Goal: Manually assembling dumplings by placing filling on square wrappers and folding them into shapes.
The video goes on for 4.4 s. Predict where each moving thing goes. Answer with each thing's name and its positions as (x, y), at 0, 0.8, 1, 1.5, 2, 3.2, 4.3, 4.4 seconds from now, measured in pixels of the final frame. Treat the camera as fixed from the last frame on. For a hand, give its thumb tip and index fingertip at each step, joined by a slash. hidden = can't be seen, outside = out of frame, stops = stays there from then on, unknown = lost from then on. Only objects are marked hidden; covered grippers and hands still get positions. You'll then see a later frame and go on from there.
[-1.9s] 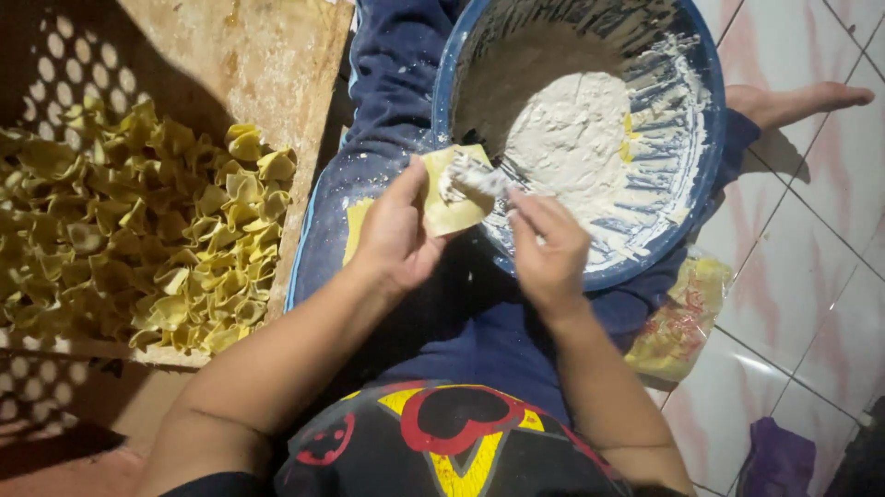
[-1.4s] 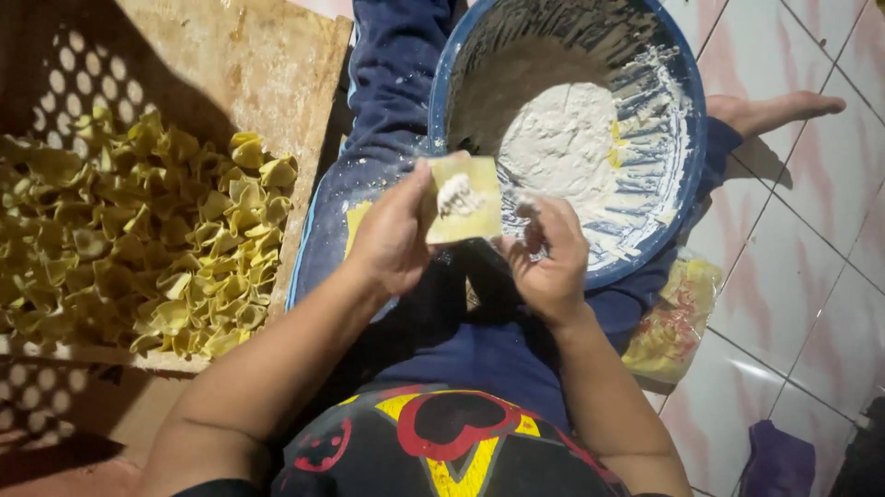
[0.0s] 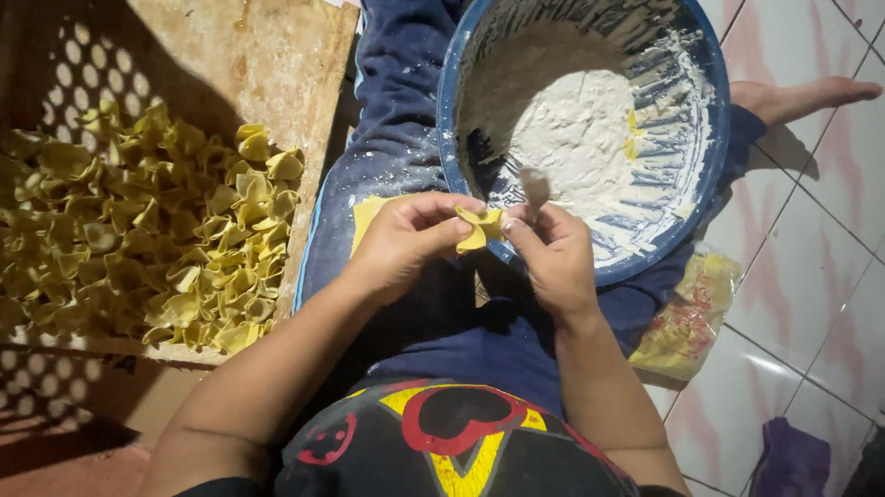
metal fork: (534, 197) (505, 179) (518, 181) (561, 168) (547, 187) (513, 211) (563, 234) (551, 235)
yellow dumpling wrapper: (480, 228) (380, 190) (228, 123) hidden hidden hidden hidden hidden
yellow dumpling wrapper: hidden (387, 241) (387, 241) (393, 220) (410, 206) (451, 187) (543, 225) (534, 226)
left hand: (470, 229)/(475, 206) (394, 201)/(397, 179) (216, 124)/(208, 118) (420, 257)/(415, 251) (395, 227)/(400, 218) (385, 161)/(413, 159) (452, 218)/(474, 196) (464, 226)/(472, 201)
right hand: (504, 224)/(501, 219) (503, 218)/(493, 203) (533, 209)/(527, 187) (576, 184)/(572, 186) (568, 198)/(565, 197) (479, 224)/(483, 208) (530, 230)/(540, 228) (522, 237)/(541, 219)

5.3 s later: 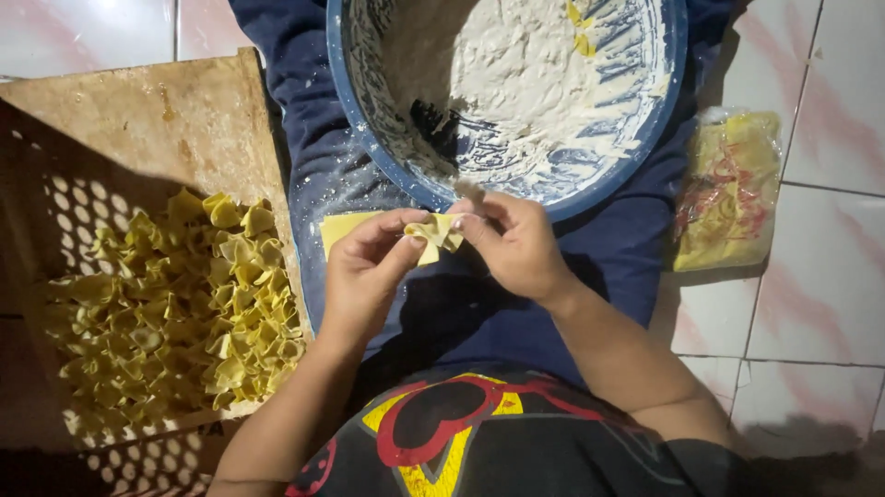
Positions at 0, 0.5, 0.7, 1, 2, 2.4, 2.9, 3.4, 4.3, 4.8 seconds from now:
metal fork: (473, 200) (437, 227) (442, 226) (479, 205) (502, 112) (487, 124) (447, 152) (496, 112) (428, 176) (445, 194)
yellow dumpling wrapper: (434, 233) (430, 238) (388, 234) (157, 218) hidden hidden hidden hidden hidden hidden
yellow dumpling wrapper: (346, 232) (346, 232) (346, 232) (346, 232) (360, 254) (336, 245) (393, 172) (350, 181) (394, 178) (403, 187)
left hand: (426, 239)/(421, 216) (432, 250)/(428, 237) (392, 248)/(386, 229) (163, 222)/(146, 212) (394, 281)/(387, 282) (324, 253)/(338, 263) (358, 161)/(373, 146) (302, 178)/(329, 166) (349, 171)/(378, 159) (347, 164)/(394, 154)
right hand: (449, 216)/(442, 216) (435, 232)/(429, 229) (439, 236)/(432, 213) (469, 217)/(462, 202) (525, 119)/(510, 114) (506, 132)/(497, 127) (473, 176)/(456, 155) (521, 128)/(515, 115) (452, 194)/(440, 177) (431, 200)/(431, 190)

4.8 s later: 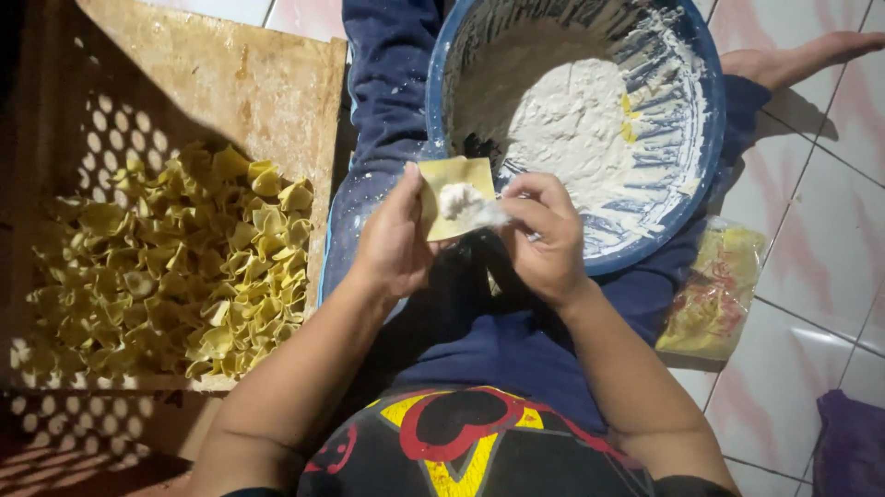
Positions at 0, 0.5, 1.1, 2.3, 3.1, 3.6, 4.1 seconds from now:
metal fork: (498, 214) (521, 200) (492, 227) (496, 203) (491, 196) (503, 203) (526, 231)
blue plastic basin of filling: (575, 121) (575, 121) (575, 121) (575, 121) (575, 121) (567, 105) (582, 119)
yellow dumpling wrapper: (458, 197) (468, 214) (468, 243) (188, 184) hidden hidden hidden
left hand: (410, 163)/(449, 167) (441, 189)/(475, 183) (471, 234)/(473, 213) (194, 197)/(202, 193) (55, 400)/(48, 395) (223, 384)/(228, 411) (293, 398)/(249, 395)
right hand: (483, 216)/(487, 207) (490, 206)/(491, 202) (482, 236)/(486, 220) (497, 213)/(488, 202) (500, 210)/(490, 196) (511, 211)/(503, 201) (535, 225)/(533, 212)

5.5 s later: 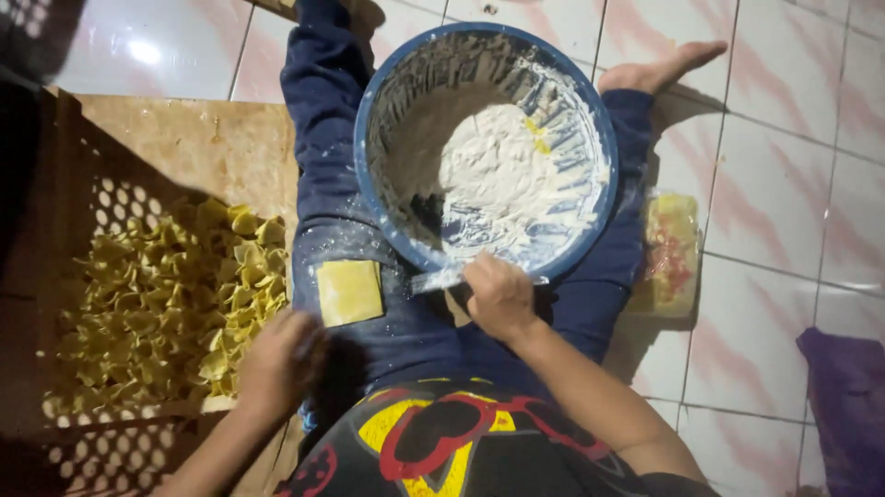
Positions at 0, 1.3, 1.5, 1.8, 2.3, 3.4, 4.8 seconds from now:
metal fork: (454, 277) (469, 223) (462, 222) (463, 236) (447, 250) (452, 271) (458, 267)
blue plastic basin of filling: (485, 153) (494, 197) stops
yellow dumpling wrapper: (350, 291) (327, 280) (339, 271) (341, 260) (367, 246) (416, 280) (443, 273)
left hand: (319, 350)/(317, 334) (296, 273)/(306, 277) (281, 259)/(297, 278) (314, 261)/(319, 253) (338, 231)/(356, 238) (410, 237)/(434, 249) (440, 285)/(445, 262)
right hand: (484, 285)/(473, 283) (487, 235)/(483, 232) (482, 231)/(476, 235) (477, 246)/(474, 246) (466, 268)/(459, 255) (440, 268)/(441, 264) (445, 275)/(449, 267)

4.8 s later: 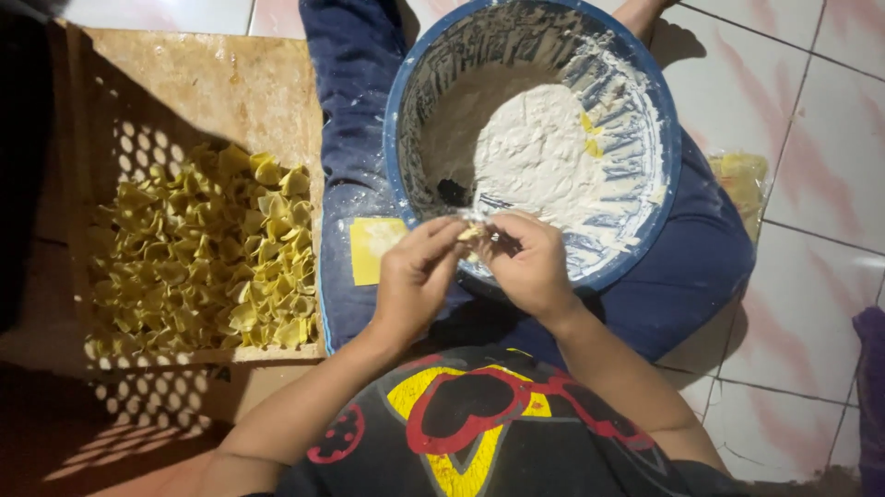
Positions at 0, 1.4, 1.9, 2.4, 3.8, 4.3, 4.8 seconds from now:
metal fork: (487, 228) (530, 203) (508, 199) (489, 200) (452, 200) (459, 223) (463, 229)
yellow dumpling wrapper: (376, 248) (384, 244) (380, 242) (382, 242) (310, 210) (413, 213) (419, 227)
left hand: (466, 248)/(473, 223) (406, 280)/(403, 275) (402, 277)/(400, 276) (395, 276)/(396, 273) (277, 202)/(300, 187) (374, 194)/(399, 190) (388, 182)/(432, 188)
right hand: (471, 237)/(476, 228) (545, 219)/(546, 212) (522, 221)/(521, 211) (506, 221)/(501, 211) (434, 234)/(450, 208) (469, 227)/(462, 222) (454, 228)/(454, 210)

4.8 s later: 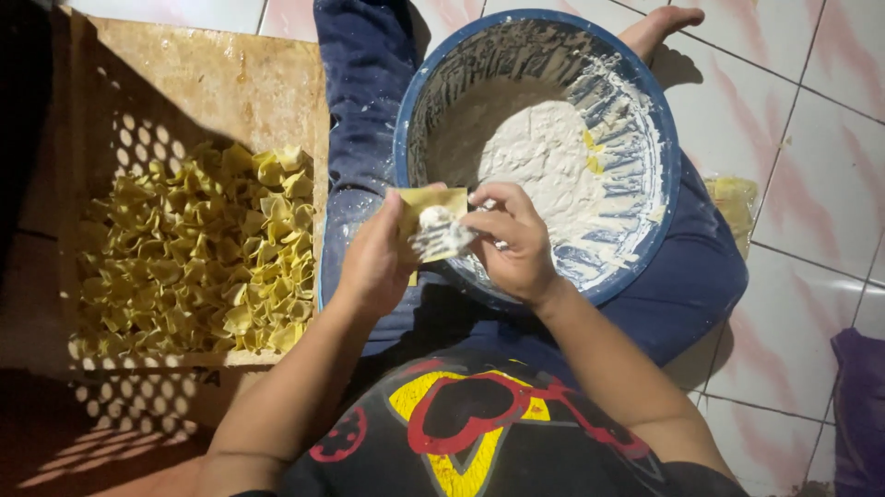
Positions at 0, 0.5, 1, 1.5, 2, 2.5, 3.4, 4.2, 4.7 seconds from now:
metal fork: (466, 235) (508, 223) (456, 253) (473, 204) (446, 228) (491, 207) (496, 215) (495, 192) (487, 204)
yellow dumpling wrapper: (434, 224) (446, 231) (430, 232) (449, 233) (432, 239) (177, 171) hidden hidden hidden
left hand: (394, 186)/(436, 194) (412, 218)/(444, 206) (439, 244)/(441, 220) (440, 241)/(442, 216) (422, 248)/(427, 232) (196, 170)/(194, 169) (294, 145)/(286, 144) (312, 200)/(305, 176) (400, 255)/(403, 249)
right hand: (458, 232)/(457, 216) (467, 224)/(470, 220) (444, 238)/(439, 232) (461, 234)/(460, 222) (443, 236)/(443, 227) (482, 228)/(475, 215) (500, 231)/(491, 219) (511, 204)/(509, 201) (495, 211)/(495, 208)

